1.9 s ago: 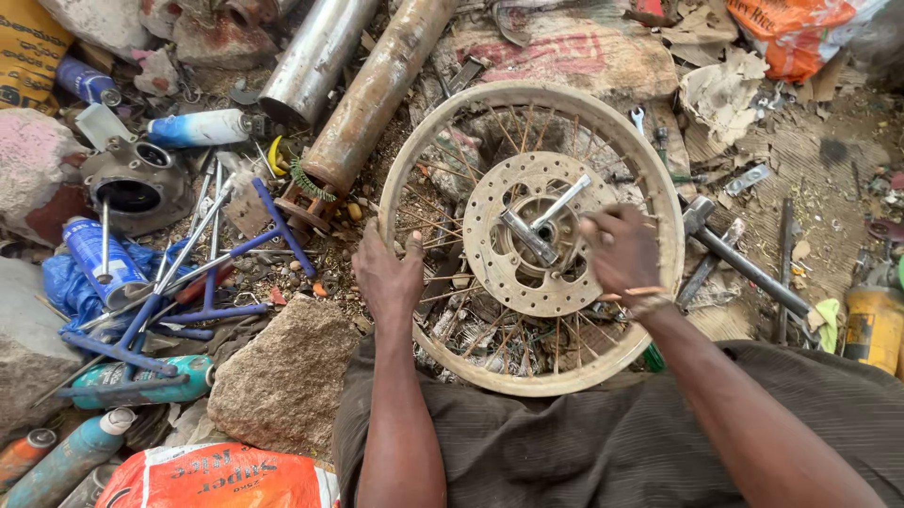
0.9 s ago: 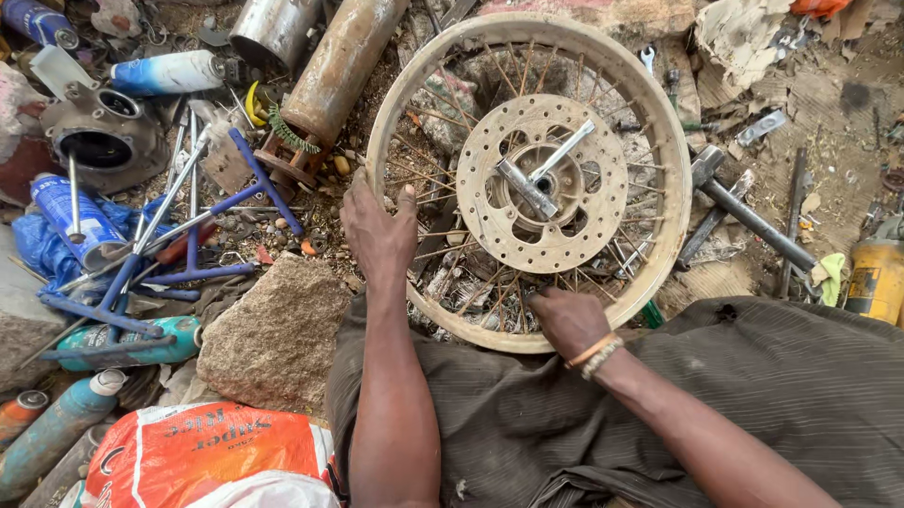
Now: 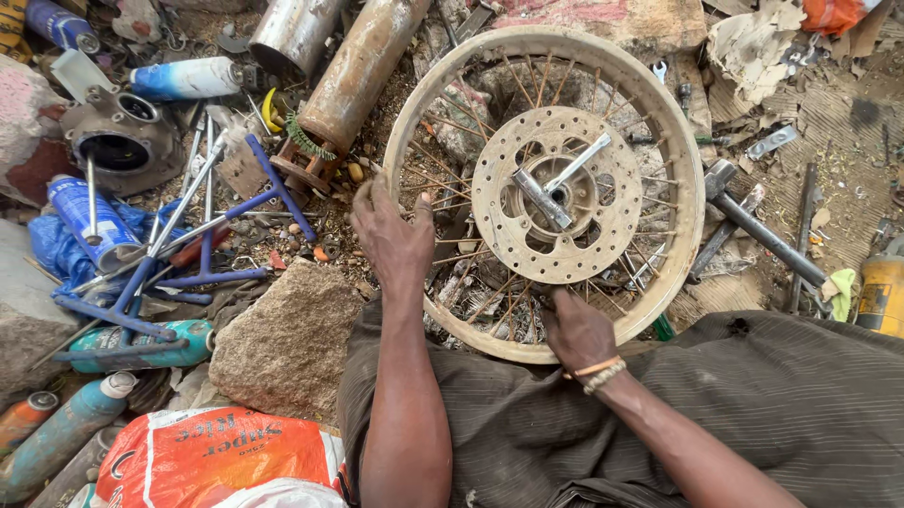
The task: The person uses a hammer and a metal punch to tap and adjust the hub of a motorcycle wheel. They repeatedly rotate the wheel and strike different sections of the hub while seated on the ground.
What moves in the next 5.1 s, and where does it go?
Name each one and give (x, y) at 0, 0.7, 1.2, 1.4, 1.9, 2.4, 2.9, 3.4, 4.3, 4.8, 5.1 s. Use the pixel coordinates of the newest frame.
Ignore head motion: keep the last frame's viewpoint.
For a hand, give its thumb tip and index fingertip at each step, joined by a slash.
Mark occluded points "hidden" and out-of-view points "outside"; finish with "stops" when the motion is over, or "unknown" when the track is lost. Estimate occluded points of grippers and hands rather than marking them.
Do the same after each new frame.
silver T-shaped socket wrench: (554, 185) (554, 185) (554, 185) (554, 185) (554, 185) (554, 185) (554, 185) (551, 185) (596, 216) (580, 228) (588, 227)
thin dark Allen key: hidden (567, 306) hidden hidden hidden hidden hidden hidden (556, 248) stops
left hand: (421, 199)/(376, 175) (565, 298)/(562, 291) (505, 225)/(512, 212) (510, 235)/(519, 222) (505, 236)/(521, 216) (494, 207)/(503, 190) (431, 200)/(372, 182) (431, 200)/(384, 174) (534, 229)/(529, 218) stops
right hand: (548, 309)/(555, 307) (577, 322)/(573, 307) (540, 232)/(543, 217) (534, 230)/(538, 217) (532, 231)/(538, 215) (536, 232)/(543, 222) (535, 227)/(543, 227) (534, 235)/(549, 224) (608, 235)/(597, 223) (589, 251)/(595, 252) (599, 251)/(603, 249)

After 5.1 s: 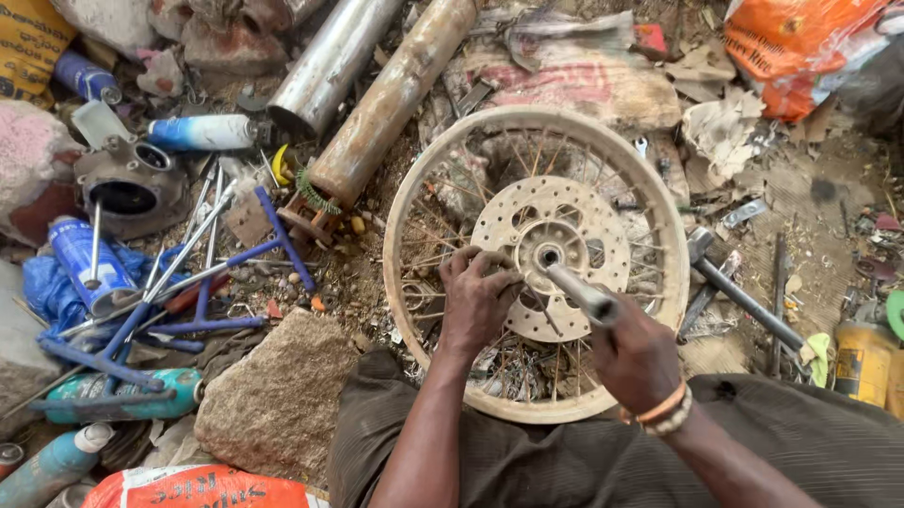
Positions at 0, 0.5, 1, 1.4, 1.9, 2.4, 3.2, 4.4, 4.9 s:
silver T-shaped socket wrench: (582, 294) (560, 295) (569, 299) (626, 333) (619, 388) (610, 377) (586, 379) (607, 329) (648, 163)
left hand: (525, 291)/(520, 283) (519, 284)/(515, 278) (521, 284)/(518, 277) (517, 283)/(513, 271) (531, 392)/(530, 381) (565, 420)/(537, 408) (563, 415)/(552, 408) (581, 391)/(566, 394) (554, 405)/(543, 405)
right hand: (592, 316)/(595, 314) (576, 318)/(584, 329) (580, 302)/(576, 286) (633, 343)/(623, 293) (650, 359)/(637, 340) (645, 347)/(628, 334) (594, 372)/(595, 353) (623, 297)/(637, 305) (643, 113)/(674, 106)

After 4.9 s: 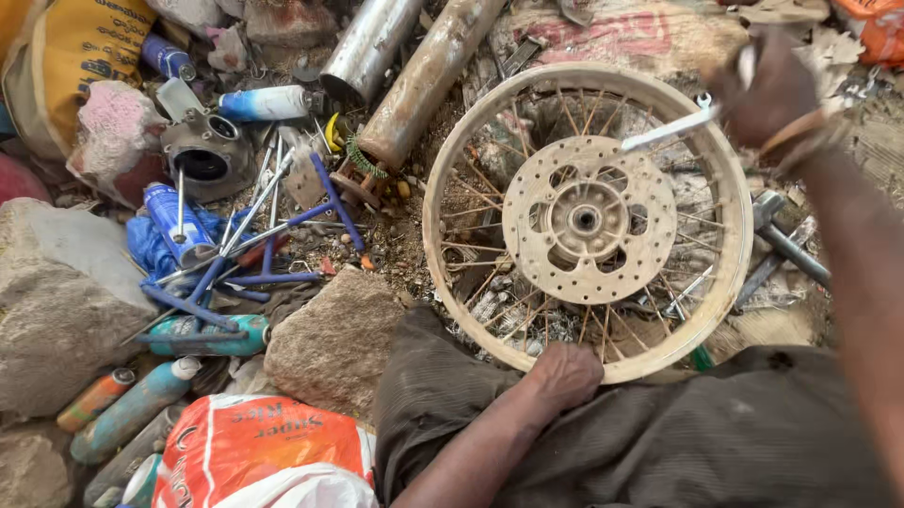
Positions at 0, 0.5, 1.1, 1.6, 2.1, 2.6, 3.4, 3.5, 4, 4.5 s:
silver T-shaped socket wrench: (702, 117) (782, 249) (789, 268) (762, 269) (759, 265) (756, 266) (752, 264) (755, 262) (865, 258) (685, 306)
thin dark Allen key: hidden hidden hidden hidden hidden hidden hidden hidden (524, 268) (547, 227)
left hand: (593, 371)/(582, 371) (559, 331)/(565, 333) (541, 169)/(543, 171) (545, 173)/(541, 174) (548, 160)/(539, 161) (539, 158)/(531, 166) (522, 114)/(518, 124) (527, 95)/(522, 104) (524, 216)/(525, 226) (559, 233)/(556, 219)
right hand: (698, 62)/(737, 52) (784, 214)/(806, 208) (762, 278)/(776, 272) (743, 274)/(750, 262) (739, 269)/(747, 258) (742, 278)/(744, 256) (743, 280)/(742, 249) (748, 274)/(745, 247) (863, 224)/(861, 205) (694, 279)/(681, 279)

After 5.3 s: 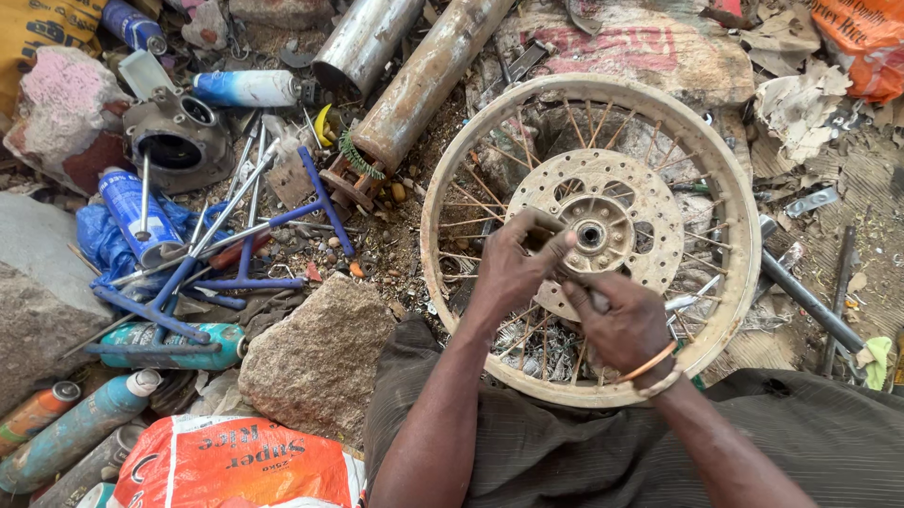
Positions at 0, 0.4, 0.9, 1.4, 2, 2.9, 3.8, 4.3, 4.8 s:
silver T-shaped socket wrench: (621, 302) (655, 276) (657, 267) (652, 270) (597, 256) (606, 264) (625, 263) (707, 308) (752, 318)
thin dark Allen key: (569, 274) (579, 258) (581, 250) (590, 250) (566, 248) (572, 249) (576, 250) (586, 249) (590, 250)
left hand: (563, 245)/(556, 242) (562, 253)/(565, 249) (562, 248)/(564, 243) (569, 249)/(567, 245) (567, 256)/(565, 251) (566, 248)/(563, 250) (566, 248)/(562, 251) (542, 255)/(541, 262) (569, 247)/(579, 234)
right hand: (566, 291)/(572, 288) (591, 270)/(598, 264) (592, 261)/(597, 252) (639, 280)/(653, 236) (600, 266)/(590, 247) (615, 262)/(611, 242) (607, 265)/(608, 262) (720, 319)/(705, 277) (766, 311)/(763, 289)

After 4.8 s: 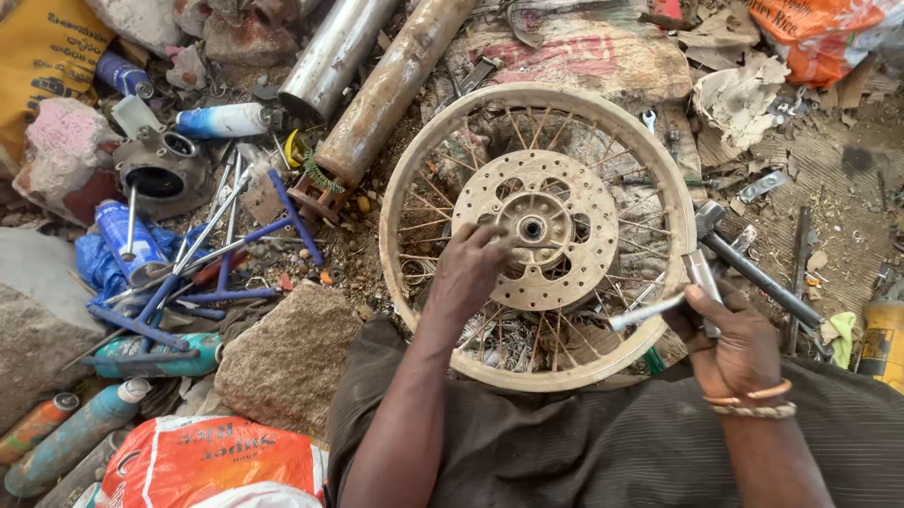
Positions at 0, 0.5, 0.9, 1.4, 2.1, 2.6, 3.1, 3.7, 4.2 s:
silver T-shaped socket wrench: (685, 298) (637, 247) (641, 255) (564, 263) (546, 248) (640, 267) (661, 270) (639, 256) (626, 243)
left hand: (511, 244)/(520, 232) (503, 250)/(511, 241) (507, 255)/(501, 246) (511, 249)/(506, 243) (517, 246)/(511, 237) (508, 250)/(500, 222) (625, 386)/(603, 341) (619, 374)/(613, 343) (618, 389)/(606, 358)
right hand: (694, 290)/(694, 270) (639, 244)/(655, 231) (638, 256)/(661, 237) (570, 274)/(577, 264) (539, 251)/(547, 248) (637, 283)/(661, 227) (674, 259)/(674, 233) (651, 245)/(655, 235) (633, 227)/(639, 215)

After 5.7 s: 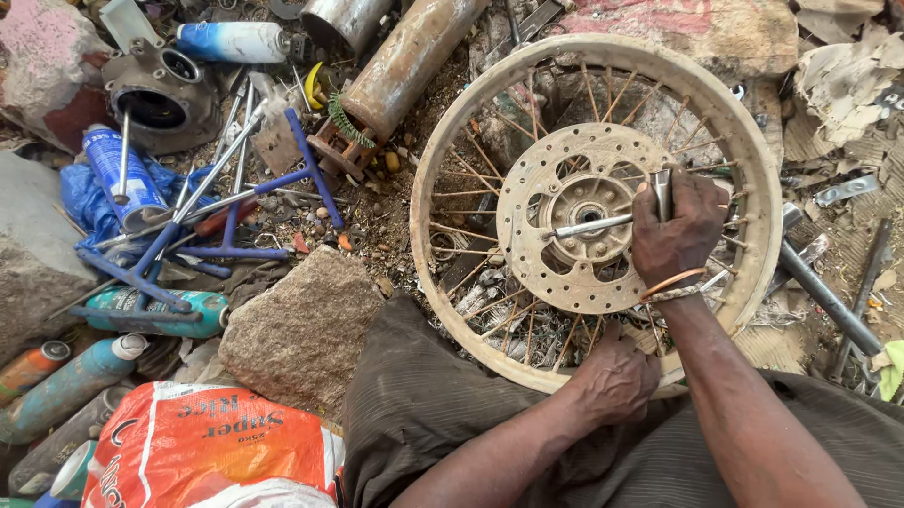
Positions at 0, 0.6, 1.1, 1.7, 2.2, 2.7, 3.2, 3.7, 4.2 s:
silver T-shaped socket wrench: (633, 216) (634, 218) (748, 204) (674, 305) (628, 324) (612, 320) stops
thin dark Allen key: (552, 234) (553, 232) (588, 225) (578, 222) (558, 228) (556, 223) (576, 223) (586, 215) (591, 219)
flat dark metal bar: (798, 262) (798, 262) (798, 262) (798, 262) (794, 274) (791, 286) (801, 292) (785, 340) (585, 282)
left hand: (645, 389)/(633, 366) (645, 387)/(640, 361) (662, 395)/(635, 366) (548, 237)/(548, 229) (547, 243)/(545, 226) (541, 242)/(534, 226) (568, 229)/(519, 165) (576, 227)/(518, 159) (589, 225)/(514, 152)
right hand: (648, 187)/(670, 179) (650, 182)/(674, 174) (769, 170)/(788, 169) (664, 314)/(673, 281) (634, 320)/(646, 272) (784, 259)/(801, 271) (767, 312)/(787, 316) (761, 381)/(762, 345) (603, 320)/(611, 302)

